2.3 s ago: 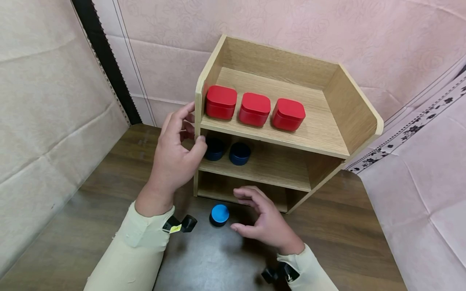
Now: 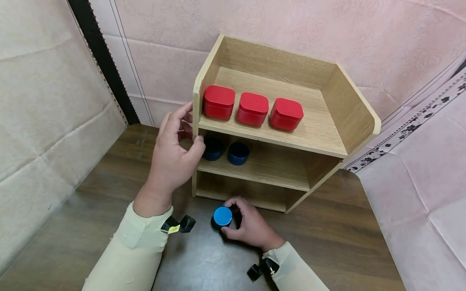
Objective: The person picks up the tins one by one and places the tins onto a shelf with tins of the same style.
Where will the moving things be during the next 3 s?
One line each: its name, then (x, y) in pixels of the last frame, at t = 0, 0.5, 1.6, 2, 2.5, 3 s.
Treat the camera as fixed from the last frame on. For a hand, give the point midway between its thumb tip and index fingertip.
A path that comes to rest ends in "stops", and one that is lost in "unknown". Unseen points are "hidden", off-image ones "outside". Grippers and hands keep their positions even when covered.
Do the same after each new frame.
round blue tin: (222, 217) (228, 213) (257, 191) (268, 169) (273, 156) hidden
right hand: (222, 219) (227, 214) (252, 191) (264, 168) (273, 155) unknown

